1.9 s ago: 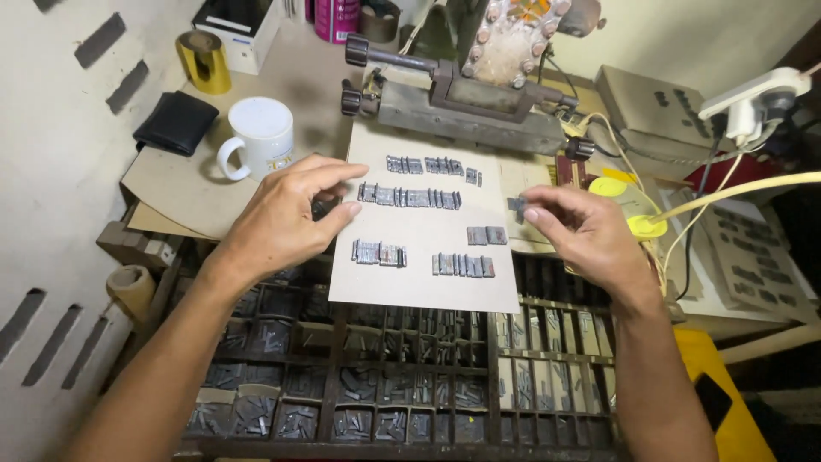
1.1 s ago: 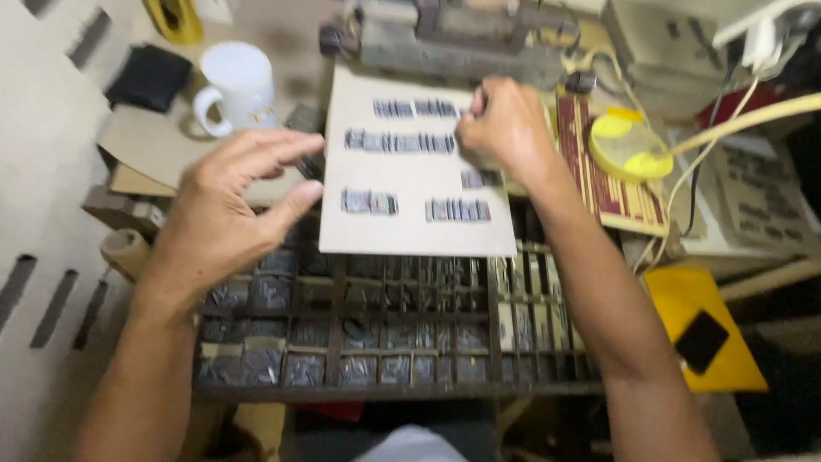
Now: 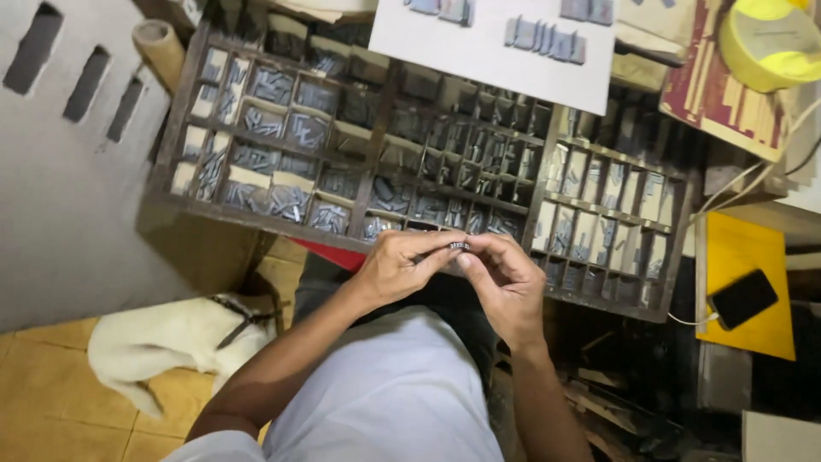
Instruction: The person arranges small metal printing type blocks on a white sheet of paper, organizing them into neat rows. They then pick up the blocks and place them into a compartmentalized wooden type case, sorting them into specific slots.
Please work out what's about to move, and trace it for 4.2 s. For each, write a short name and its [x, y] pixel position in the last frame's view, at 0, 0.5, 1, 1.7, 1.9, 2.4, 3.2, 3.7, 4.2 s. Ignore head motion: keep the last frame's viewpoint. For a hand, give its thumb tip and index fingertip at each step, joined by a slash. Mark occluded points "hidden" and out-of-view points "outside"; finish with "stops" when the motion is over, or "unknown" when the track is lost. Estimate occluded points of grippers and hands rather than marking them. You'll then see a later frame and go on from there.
small bunch of metal type: [458, 245] [447, 245] [442, 233] [470, 211] [478, 220] [475, 219] [484, 215] stops
left hand: [452, 250]/[466, 234] [445, 251]/[458, 235] [426, 242]/[435, 237] [464, 223]/[472, 214] [471, 231]/[478, 223] [469, 224]/[472, 216] [480, 219]/[479, 208] [481, 224]/[483, 211] [477, 227]/[480, 218]
right hand: [464, 255]/[468, 239] [459, 249]/[459, 243] [664, 266]/[661, 263] [575, 167]/[574, 163] [599, 210]/[597, 200] [672, 251]/[670, 242] [676, 257]/[677, 251] [685, 263]/[701, 257] [654, 239]/[654, 237]

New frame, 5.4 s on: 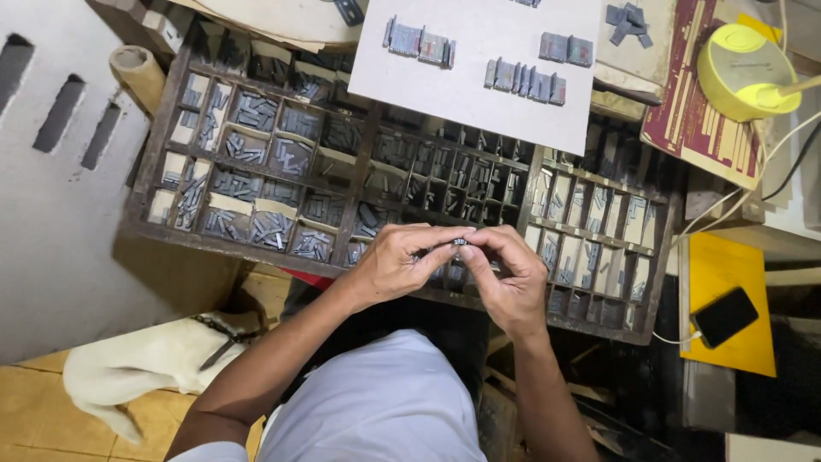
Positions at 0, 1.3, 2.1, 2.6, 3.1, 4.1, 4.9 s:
small bunch of metal type: [459, 241] [437, 246] [435, 248] [459, 238] [463, 243] [463, 250] [460, 254]
left hand: [454, 244]/[472, 229] [443, 254]/[451, 240] [443, 257]/[450, 243] [462, 242]/[478, 228] [453, 248]/[471, 233] [453, 253]/[472, 231] [453, 257]/[472, 237]
right hand: [464, 245]/[466, 237] [621, 264]/[644, 250] [608, 262]/[605, 252] [623, 165]/[624, 160] [460, 247]/[464, 234] [463, 252]/[467, 242] [461, 258]/[465, 249]

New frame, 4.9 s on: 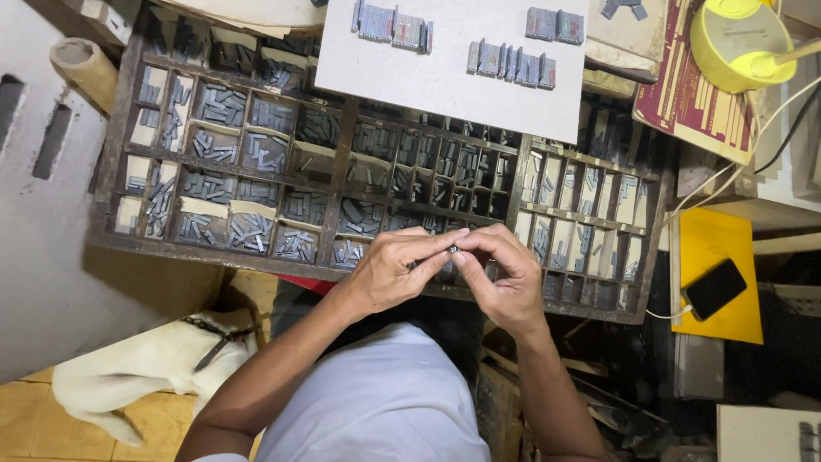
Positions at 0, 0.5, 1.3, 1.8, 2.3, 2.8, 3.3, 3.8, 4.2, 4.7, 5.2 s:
left hand: [446, 252]/[465, 230] [452, 259]/[469, 240] [452, 254]/[466, 236] [450, 253]/[460, 232] [443, 248]/[459, 231] [442, 269]/[460, 243] [446, 269]/[462, 255] [456, 299]/[453, 298] [425, 319]/[412, 323] [411, 306]/[412, 298] [414, 252]/[409, 252]
right hand: [454, 253]/[458, 243] [539, 217]/[539, 214] [573, 253]/[577, 247] [649, 198]/[649, 190] [596, 187]/[597, 176] [453, 262]/[454, 257] [554, 227]/[556, 218] [498, 235]/[496, 226] [332, 242]/[323, 234] [522, 251]/[522, 243] [657, 163]/[653, 156]

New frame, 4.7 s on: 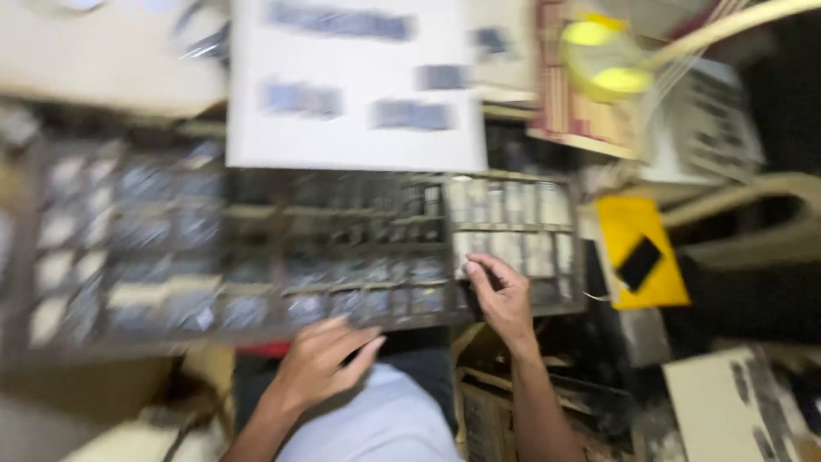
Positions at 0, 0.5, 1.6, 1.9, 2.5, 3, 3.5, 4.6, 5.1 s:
left hand: [377, 342]/[376, 336] [369, 290]/[365, 291] [374, 290]/[370, 288] [374, 291]/[370, 287] [375, 292]/[370, 287] [374, 294]/[368, 290] [359, 304]/[362, 288] [199, 121]/[205, 110] outside
right hand: [470, 266]/[468, 259] [564, 167]/[560, 161] [555, 160]/[552, 158] [547, 206]/[572, 185] [547, 218]/[579, 200] [552, 185]/[553, 175] [557, 171]/[561, 158] outside outside

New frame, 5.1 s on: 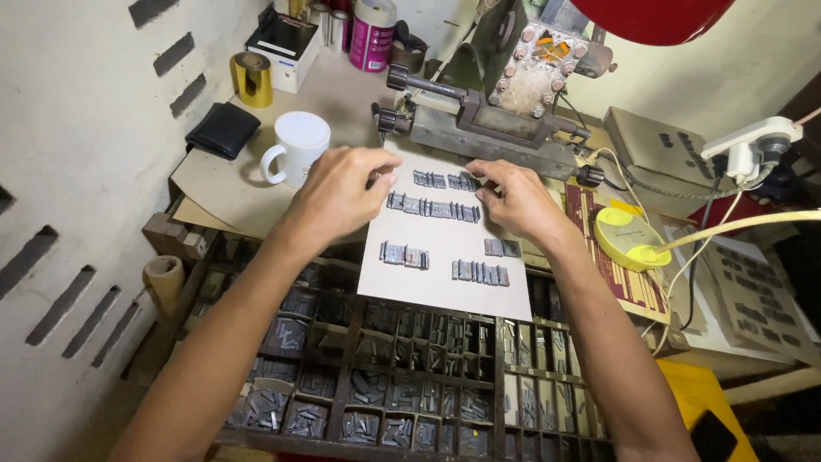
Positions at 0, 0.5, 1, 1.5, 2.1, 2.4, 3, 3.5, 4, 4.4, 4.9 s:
short row of metal type with spacers: [463, 182] [456, 183] [460, 188] [460, 187] [470, 189] [475, 190] [465, 187] [470, 188] [472, 189] [487, 195] [494, 190]
short row of gray metal type: [430, 180] [431, 179] [439, 184] [443, 184] [434, 183] [437, 183] [444, 185] [440, 184] [444, 185] [449, 190] [449, 190]
left hand: [388, 175]/[401, 168] [412, 178]/[426, 184] [433, 185]/[439, 172] [437, 183]/[441, 174] [516, 221]/[519, 215] [475, 178]/[481, 179] [433, 182]/[437, 172] [418, 176]/[431, 178] [421, 182]/[433, 187] [417, 179]/[429, 178] [448, 198]/[459, 188]
right hand: [482, 194]/[468, 169] [479, 194]/[461, 172] [480, 191]/[467, 173] [479, 192]/[470, 167] [551, 218]/[544, 195] [537, 204]/[531, 190] [482, 189]/[474, 173] [486, 203]/[479, 179] [474, 195]/[466, 175] [492, 200]/[493, 197] [493, 205]/[505, 197]

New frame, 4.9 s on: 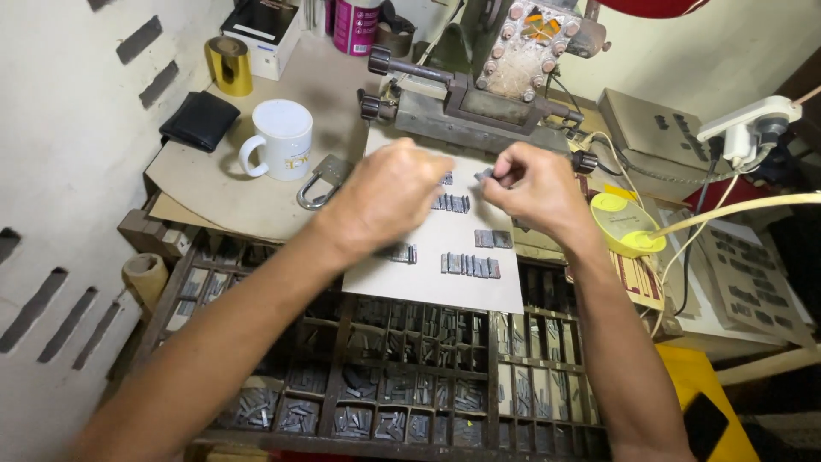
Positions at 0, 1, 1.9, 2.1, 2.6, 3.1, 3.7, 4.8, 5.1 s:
short row of metal type with spacers: [485, 175] [428, 383] [440, 387] [422, 389] [421, 385] [420, 389] [423, 392] [426, 398] [426, 398]
left hand: [436, 185]/[448, 173] [430, 383]/[439, 373] [439, 388]/[449, 379] [429, 397]/[436, 389] [427, 394]/[433, 386] [426, 396]/[433, 387] [430, 399]/[437, 389] [433, 405]/[440, 396] [434, 407]/[441, 398]
right hand: [485, 191]/[497, 181] [435, 389]/[439, 374] [456, 392]/[458, 388] [490, 405]/[494, 399] [553, 404]/[556, 399] [546, 401]/[546, 399] [536, 348]/[531, 352] [513, 375]/[542, 362] [514, 375]/[539, 366]

